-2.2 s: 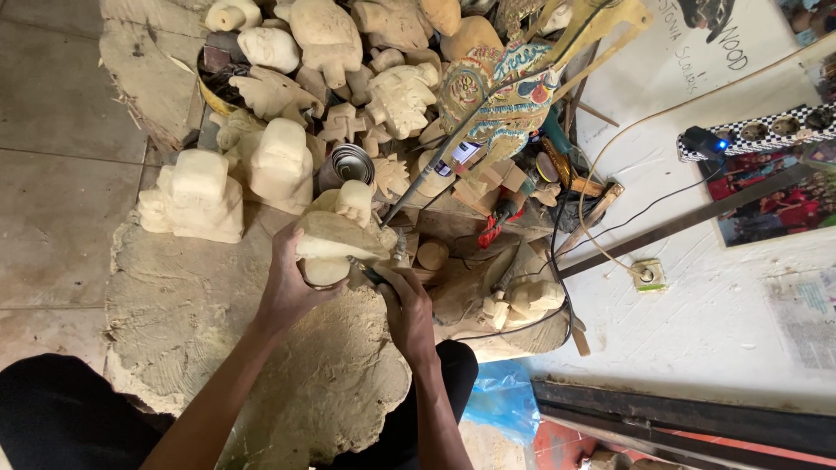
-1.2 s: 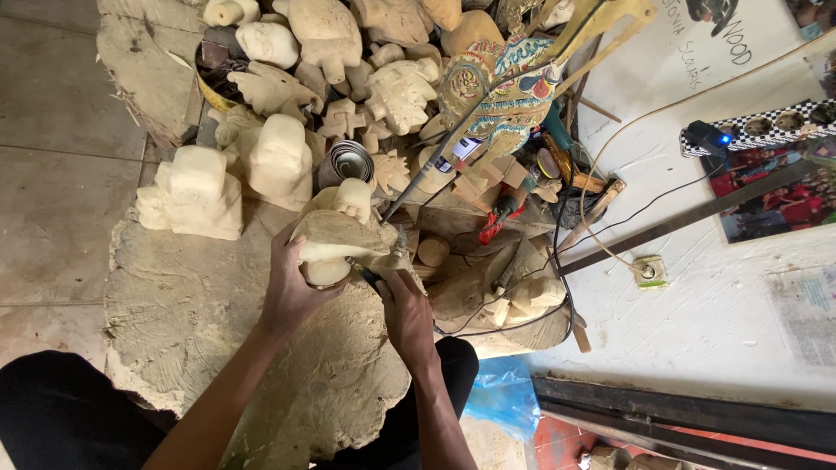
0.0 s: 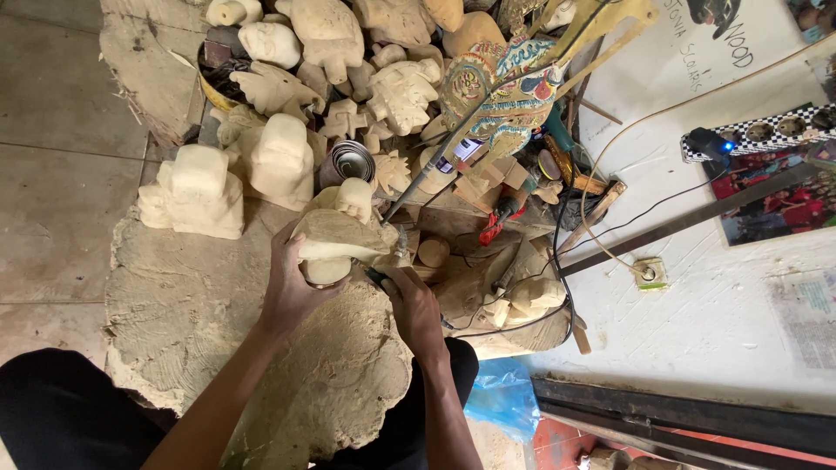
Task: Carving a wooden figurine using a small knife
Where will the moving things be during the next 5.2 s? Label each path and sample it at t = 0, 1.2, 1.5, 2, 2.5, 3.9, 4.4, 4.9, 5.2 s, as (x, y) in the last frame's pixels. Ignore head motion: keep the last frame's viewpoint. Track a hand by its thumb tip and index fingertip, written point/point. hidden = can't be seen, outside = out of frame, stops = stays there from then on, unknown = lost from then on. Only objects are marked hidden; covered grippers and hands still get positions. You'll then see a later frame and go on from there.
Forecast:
pale wooden figurine with flat oval base: (334, 243) (325, 291) (308, 281) (307, 274) (313, 273) (317, 282) stops
black corded rotary carving tool: (378, 278) (383, 277) (374, 286) (365, 297) (362, 291) (369, 290) (368, 286) stops
left hand: (353, 275)/(305, 234) (325, 325)/(339, 240) (302, 307)/(318, 235) (320, 293)/(318, 224) (332, 289)/(316, 231) (337, 284)/(295, 234) (336, 284)/(291, 234) (334, 284)/(287, 235) (335, 280)/(301, 229)
right hand: (383, 278)/(379, 271) (382, 279)/(378, 266) (370, 285)/(369, 275) (355, 298)/(352, 284) (350, 285)/(347, 273) (357, 282)/(359, 280) (355, 281)/(355, 275) stops

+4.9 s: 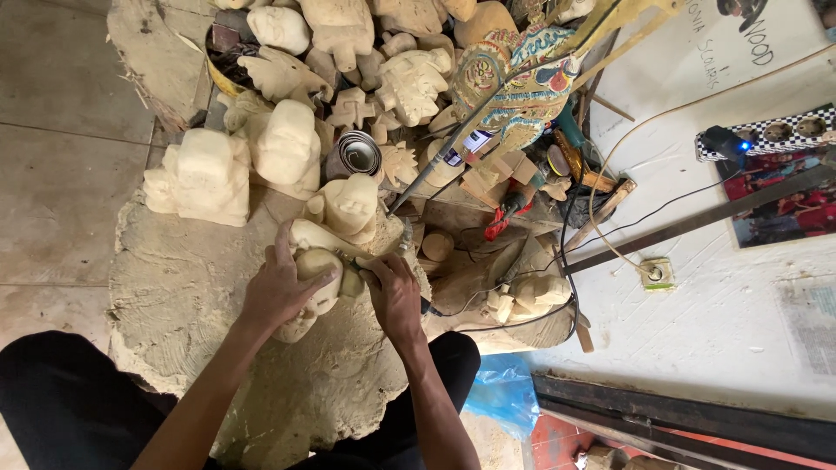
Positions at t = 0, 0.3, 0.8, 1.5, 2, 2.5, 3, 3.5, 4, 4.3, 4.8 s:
pale wooden figurine with flat oval base: (317, 272) (321, 270) (325, 267) (326, 268) (325, 268) (325, 267) (326, 268) (327, 267) (319, 263) (328, 257) (327, 257)
left hand: (338, 275)/(292, 224) (339, 271)/(306, 218) (341, 290)/(310, 225) (342, 290)/(309, 219) (340, 291)/(307, 221) (339, 292)/(307, 222) (341, 290)/(307, 221) (341, 290)/(311, 222) (339, 274)/(296, 231) (344, 276)/(309, 227) (347, 277)/(307, 225)

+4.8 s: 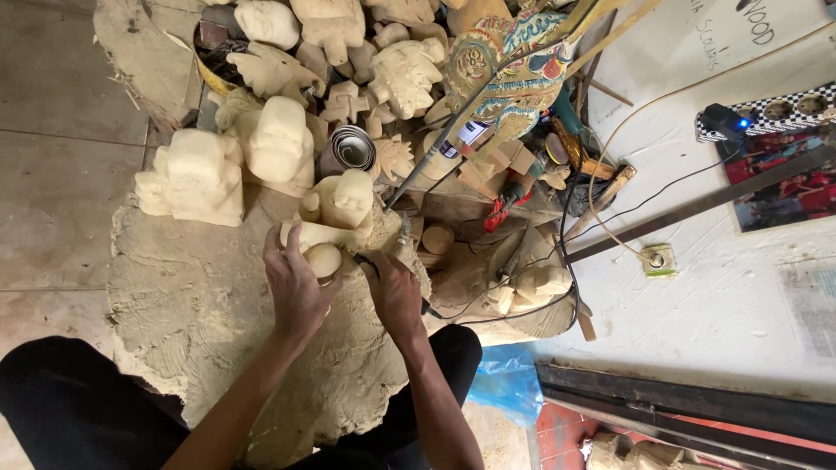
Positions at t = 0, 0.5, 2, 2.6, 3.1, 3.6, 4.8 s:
pale wooden figurine with flat oval base: (321, 256) (323, 256) (323, 254) (323, 275) (339, 254) (342, 250) (341, 246)
black corded rotary carving tool: (372, 270) (374, 274) (380, 270) (373, 278) (388, 276) (379, 278) (380, 277)
left hand: (343, 275)/(299, 224) (340, 274)/(299, 225) (333, 274)/(299, 207) (324, 246)/(305, 217) (328, 251)/(318, 234) (332, 252)/(321, 237) (336, 251)/(326, 237)
right hand: (359, 263)/(363, 261) (362, 269)/(364, 267) (375, 268)/(375, 260) (366, 274)/(364, 259) (381, 271)/(386, 261) (370, 269)/(373, 261) (369, 267)/(373, 263)

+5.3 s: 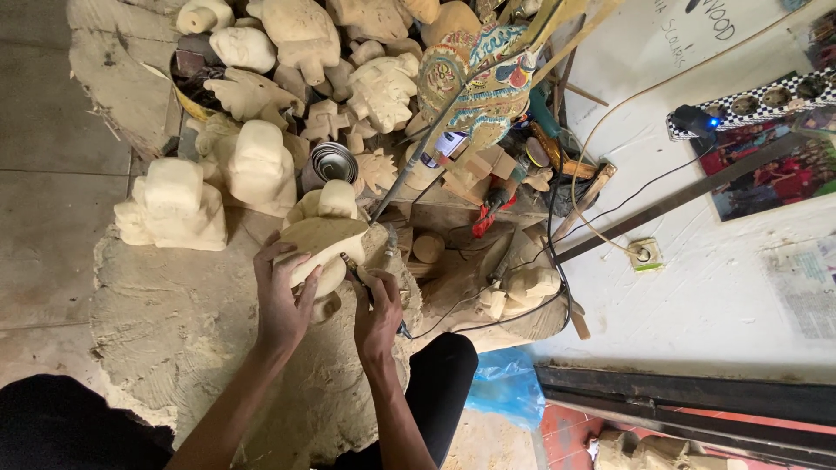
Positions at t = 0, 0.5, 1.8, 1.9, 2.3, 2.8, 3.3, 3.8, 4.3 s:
black corded rotary carving tool: (368, 290) (370, 291) (373, 289) (374, 290) (382, 275) (378, 273) (376, 269) (371, 268) (346, 282)
left hand: (319, 267)/(307, 254) (319, 267)/(307, 253) (318, 265)/(304, 252) (318, 266)/(304, 252) (312, 264)/(299, 250) (312, 265)/(298, 252) (308, 264)/(297, 249) (309, 266)/(295, 249) (333, 287)/(295, 252)
right hand: (355, 280)/(358, 277) (357, 282)/(359, 279) (362, 280)/(363, 273) (360, 281)/(362, 275) (366, 271)/(371, 264) (366, 270)/(370, 263) (361, 267)/(353, 262) (357, 270)/(351, 264) (337, 278)/(335, 272)

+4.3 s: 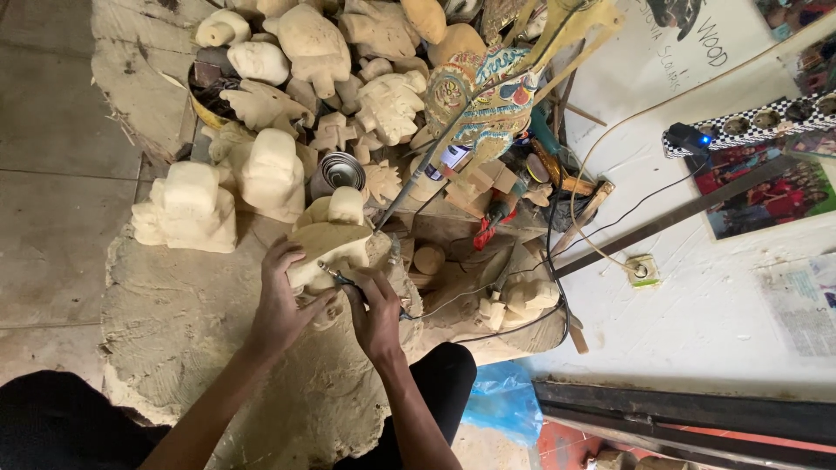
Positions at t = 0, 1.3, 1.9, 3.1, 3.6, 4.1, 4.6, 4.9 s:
pale wooden figurine with flat oval base: (327, 258) (329, 263) (330, 263) (324, 262) (319, 261) (309, 255) stops
black corded rotary carving tool: (353, 285) (377, 274) (380, 276) (397, 268) (407, 266) (399, 271) (394, 261) (391, 259)
left hand: (339, 290)/(305, 254) (342, 293)/(309, 259) (343, 291)/(311, 259) (336, 291)/(301, 252) (326, 265)/(276, 229) (304, 279)/(278, 229) (307, 290)/(286, 245) (303, 291)/(285, 245)
right hand: (344, 281)/(343, 275) (365, 264)/(367, 257) (368, 268)/(371, 258) (389, 262)/(391, 255) (398, 279)/(407, 258) (393, 290)/(407, 264) (397, 295)/(405, 250) (397, 293)/(402, 249)

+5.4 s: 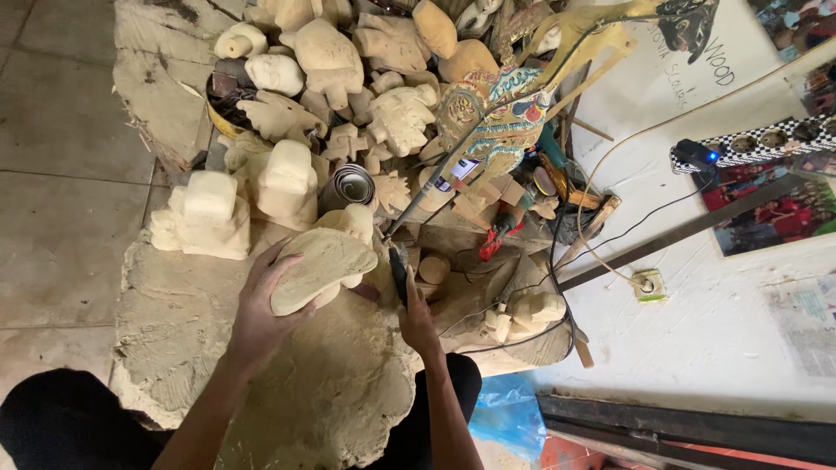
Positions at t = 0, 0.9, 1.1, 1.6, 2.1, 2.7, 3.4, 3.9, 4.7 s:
black corded rotary carving tool: (398, 274) (386, 269) (387, 265) (380, 257) (380, 259) (393, 260) stops
small dark reddish sandpaper piece: (367, 292) (367, 292) (367, 292) (367, 292) (367, 292) (365, 284) (399, 260) (336, 266) (371, 259)
left hand: (319, 302)/(301, 256) (325, 304)/(306, 258) (322, 299)/(304, 251) (313, 304)/(293, 256) (310, 304)/(293, 255) (314, 294)/(291, 244) (311, 298)/(277, 238) (343, 308)/(297, 231) (339, 311)/(295, 232)
right hand: (400, 307)/(408, 261) (393, 294)/(396, 273) (388, 288)/(396, 270) (384, 272)/(393, 259) (385, 276)/(394, 257) (360, 291)/(367, 285) (402, 263)/(403, 260) (337, 264)/(323, 256) (375, 264)/(365, 252)

